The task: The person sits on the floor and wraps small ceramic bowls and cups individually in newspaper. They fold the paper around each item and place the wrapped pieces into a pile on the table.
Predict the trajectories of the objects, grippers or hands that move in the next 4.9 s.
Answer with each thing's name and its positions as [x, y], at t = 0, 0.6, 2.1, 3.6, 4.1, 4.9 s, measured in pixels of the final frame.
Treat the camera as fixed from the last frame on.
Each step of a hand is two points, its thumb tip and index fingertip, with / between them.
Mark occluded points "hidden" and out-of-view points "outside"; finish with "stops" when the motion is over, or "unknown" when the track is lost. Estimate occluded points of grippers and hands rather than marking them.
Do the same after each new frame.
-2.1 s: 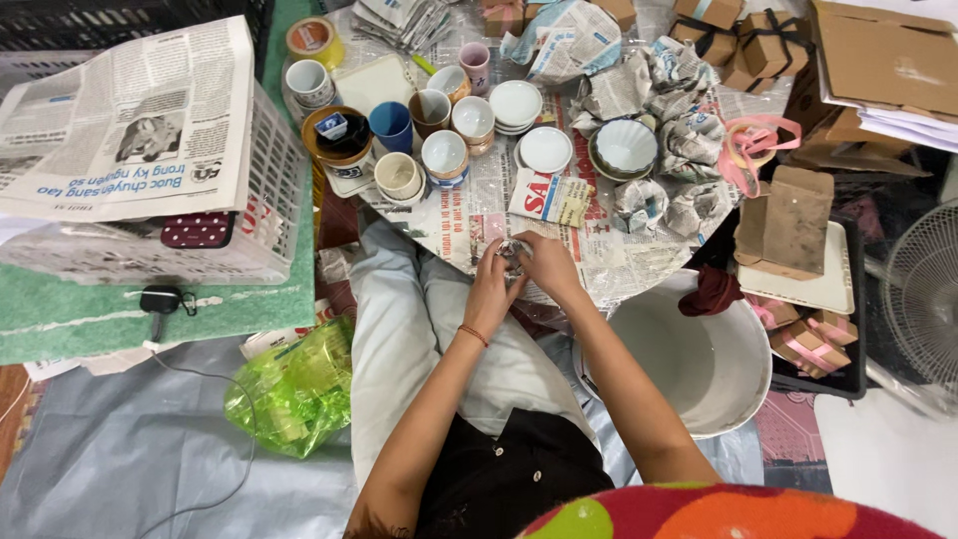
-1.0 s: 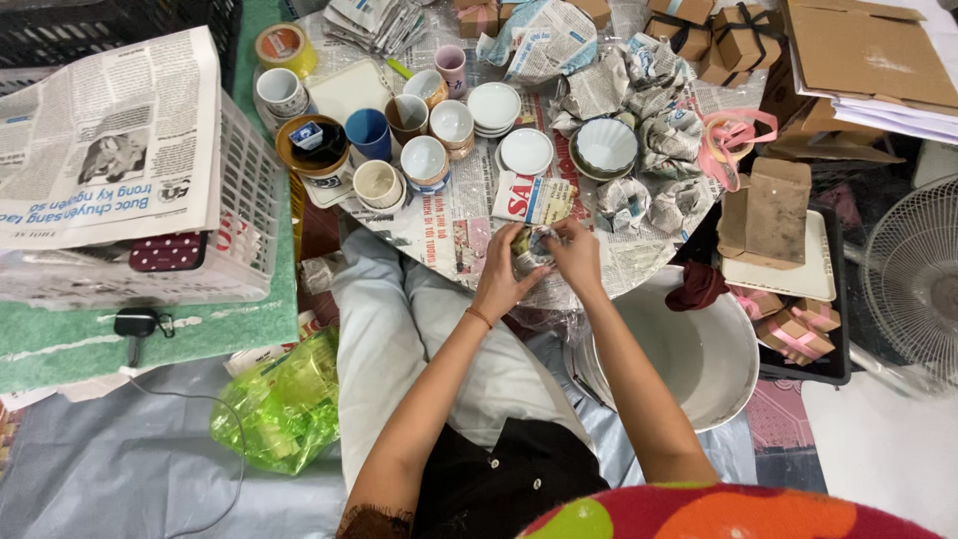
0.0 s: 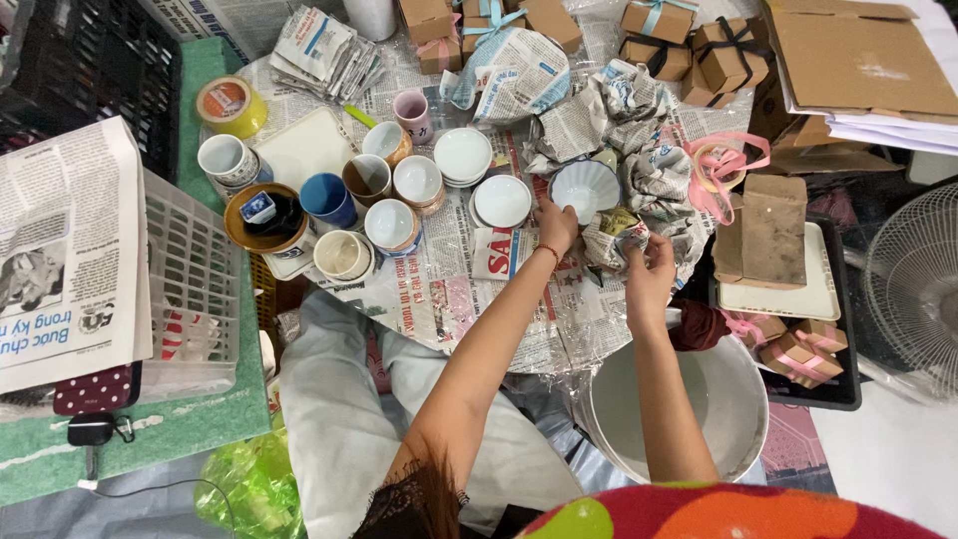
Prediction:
small cup bundled in newspaper: [617, 237] [649, 197] [587, 198] stops
stack of fluted ceramic bowls: [585, 190] [566, 212] [536, 240] stops
newspaper piece with red lettering: [501, 252] [501, 252] [481, 270] [462, 269] [460, 293] [473, 286]
left hand: [571, 202]/[543, 195] [552, 223]/[535, 213] [446, 291]/[434, 264] [450, 306]/[444, 298] [445, 337]/[409, 330] [483, 341]/[476, 308]
right hand: [631, 244]/[638, 234] [653, 208]/[666, 198] [482, 282]/[489, 250] [483, 310]/[489, 293] [509, 299]/[511, 298] [513, 294]/[509, 288]

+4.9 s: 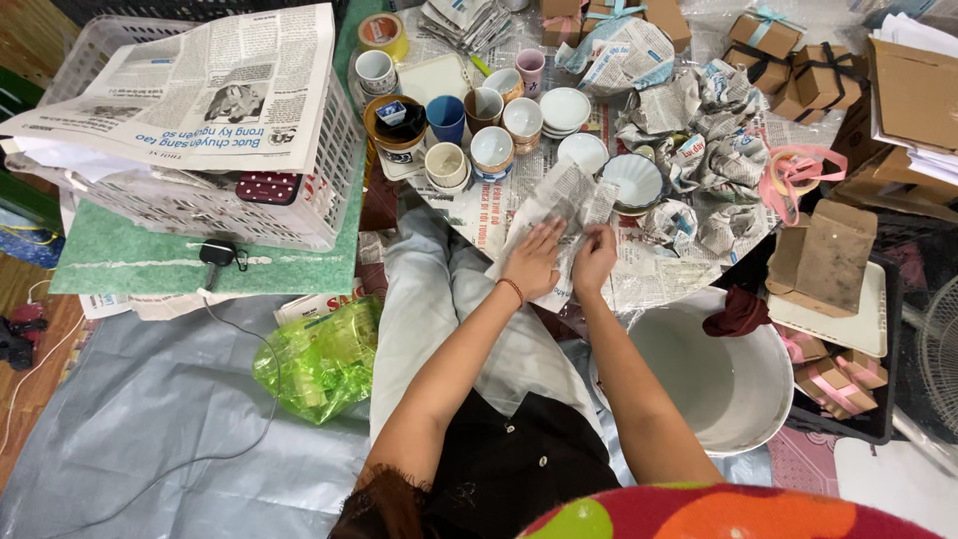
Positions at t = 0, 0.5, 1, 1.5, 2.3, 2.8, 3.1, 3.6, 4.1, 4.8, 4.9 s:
newspaper piece with red lettering: [554, 228] [539, 232] [536, 237] [515, 242] [530, 241] [529, 244] [533, 243] [536, 248] stops
small white and tan ceramic cup: [491, 147] [491, 147] [491, 147] [489, 150] [536, 225] [533, 223] [535, 224] stops
left hand: [555, 269]/[555, 240] [563, 267]/[554, 235] [550, 264]/[536, 220] [535, 251]/[522, 221] [545, 267]/[505, 213] [505, 222]/[474, 201] [504, 209]/[499, 210] [520, 241]/[526, 216] [526, 250]/[529, 238] [528, 248]/[534, 239] [528, 248]/[537, 237]
right hand: [591, 236]/[589, 229] [564, 239]/[575, 226] [527, 230]/[533, 204] [497, 180]/[491, 167] [540, 253]/[538, 241] [542, 254]/[546, 229] [543, 254]/[550, 233] [542, 253]/[561, 223] [569, 223]/[581, 212] [548, 222]/[544, 214] [549, 226]/[544, 215]

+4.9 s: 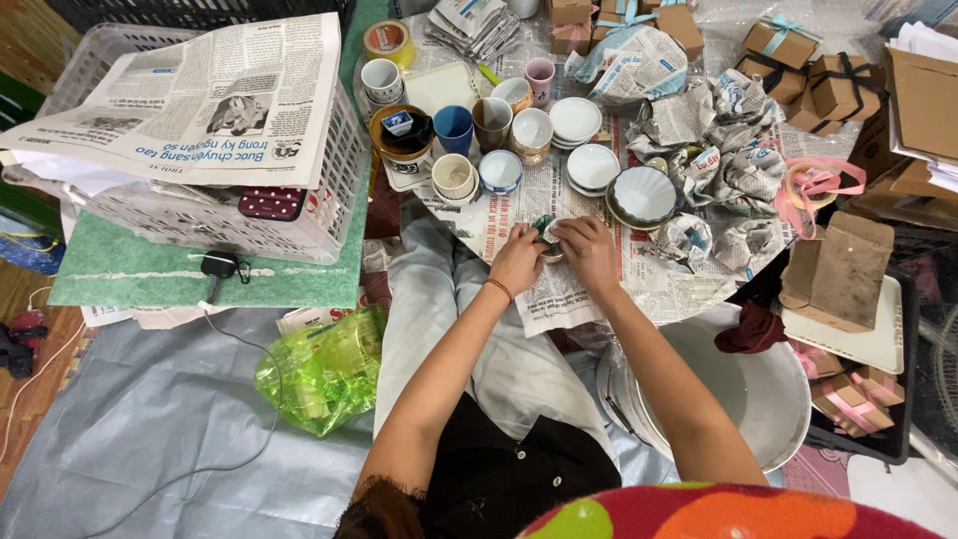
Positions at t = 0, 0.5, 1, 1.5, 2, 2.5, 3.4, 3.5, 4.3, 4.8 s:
newspaper piece with red lettering: [552, 265] [553, 269] [556, 265] [553, 266] [552, 256] [541, 251] [540, 251] [540, 251] [535, 252] [554, 254]
left hand: [538, 260]/[547, 249] [549, 223]/[561, 208] [534, 241]/[551, 220] [533, 246]/[553, 221] [533, 244]/[553, 215] [527, 249]/[539, 204] [527, 243]/[528, 219] stops
right hand: [560, 239]/[555, 228] [565, 243]/[555, 233] [569, 232]/[595, 215] [582, 225]/[616, 227] [561, 238]/[565, 227] [542, 268]/[542, 253] [554, 261]/[558, 243] [556, 251]/[556, 240] [524, 272]/[534, 254] [559, 262]/[600, 243]

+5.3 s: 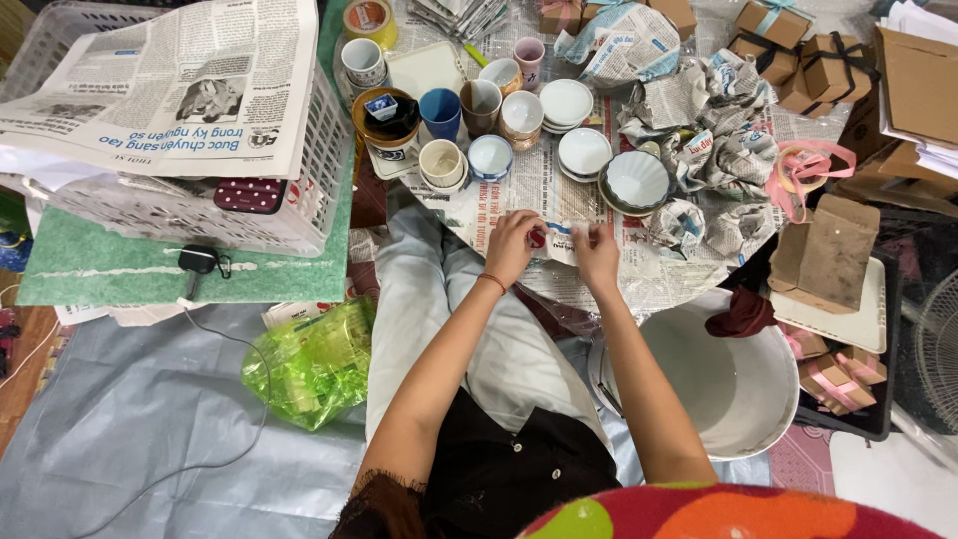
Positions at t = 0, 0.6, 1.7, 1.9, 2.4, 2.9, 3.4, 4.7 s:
newspaper piece with red lettering: [551, 241] [536, 239] [538, 244] [538, 244] [531, 244] [531, 244] [526, 239] [538, 244]
left hand: [526, 240]/[544, 231] [533, 234]/[536, 222] [529, 234]/[526, 213] [532, 236]/[536, 214] [523, 243]/[535, 216] [523, 241]/[535, 218] [522, 235]/[524, 215] [535, 232]/[534, 225]
right hand: [574, 227]/[585, 233] [537, 223]/[540, 221] [542, 241]/[549, 233] [543, 241]/[545, 224] [541, 248]/[540, 214] [532, 254]/[540, 206] [536, 244]/[536, 214] [544, 250]/[543, 251]

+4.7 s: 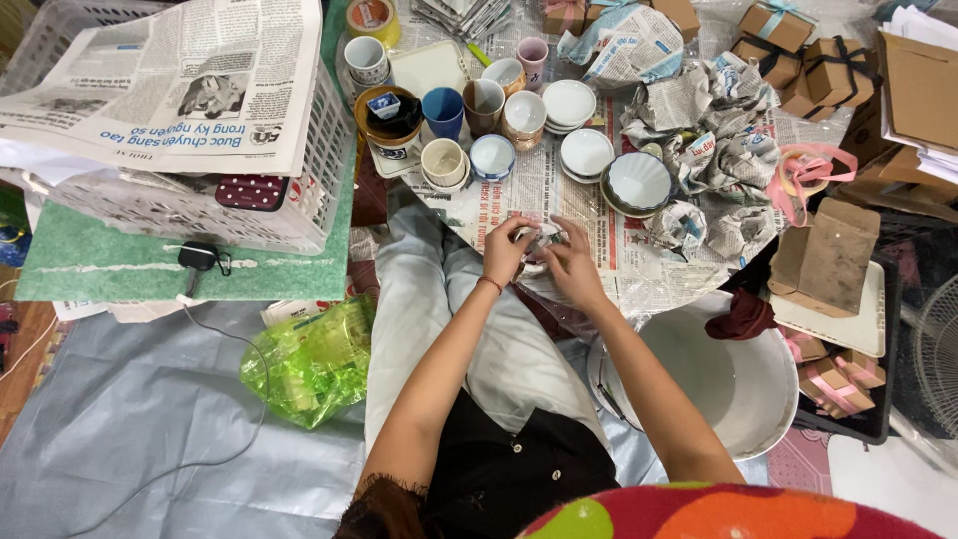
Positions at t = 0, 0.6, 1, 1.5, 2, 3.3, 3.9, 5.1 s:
newspaper piece with red lettering: [539, 244] [538, 247] [536, 246] [573, 246] [728, 147] [701, 143] stops
left hand: [536, 233]/[535, 226] [530, 234]/[538, 222] [533, 229]/[538, 220] [547, 208]/[560, 206] [606, 181]/[603, 171] [486, 238]/[491, 219] [511, 138]/[514, 133] unknown
right hand: [545, 250]/[544, 252] [540, 249]/[552, 239] [546, 243]/[556, 229] [596, 249]/[605, 239] [724, 154]/[738, 161] [500, 242]/[512, 215] [522, 183]/[525, 179] [523, 47]/[516, 28]

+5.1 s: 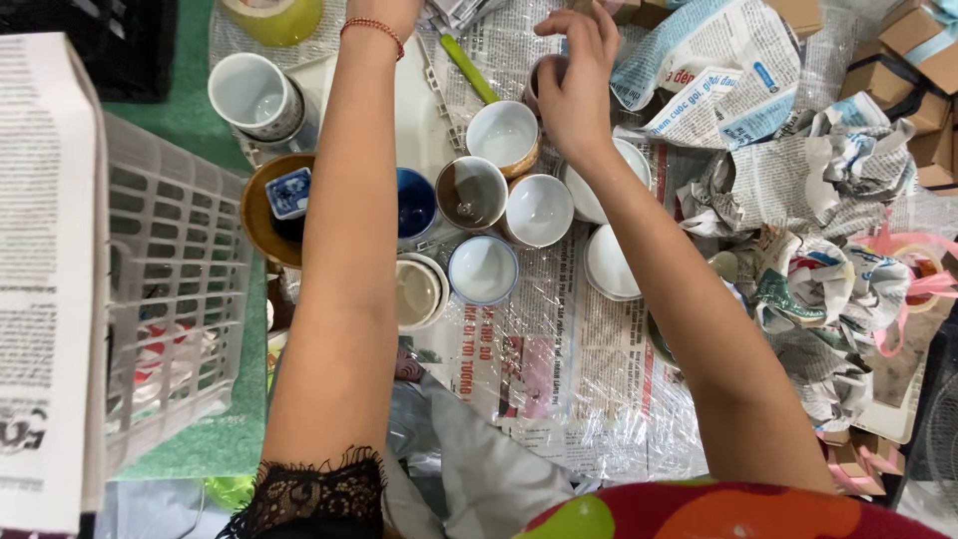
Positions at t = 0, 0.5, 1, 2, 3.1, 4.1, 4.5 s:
bunch of cut newspaper sheets: hidden [505, 19] outside [638, 536] [620, 509] outside outside
single newspaper sheet with black print: hidden hidden hidden [552, 363] [489, 426] [483, 359] [515, 419]
right hand: [552, 62]/[544, 29] [599, 33]/outside [672, 428]/[703, 391] [620, 421]/[659, 405] [648, 404]/[645, 385] [664, 521]/[643, 507] [666, 514]/[648, 498]

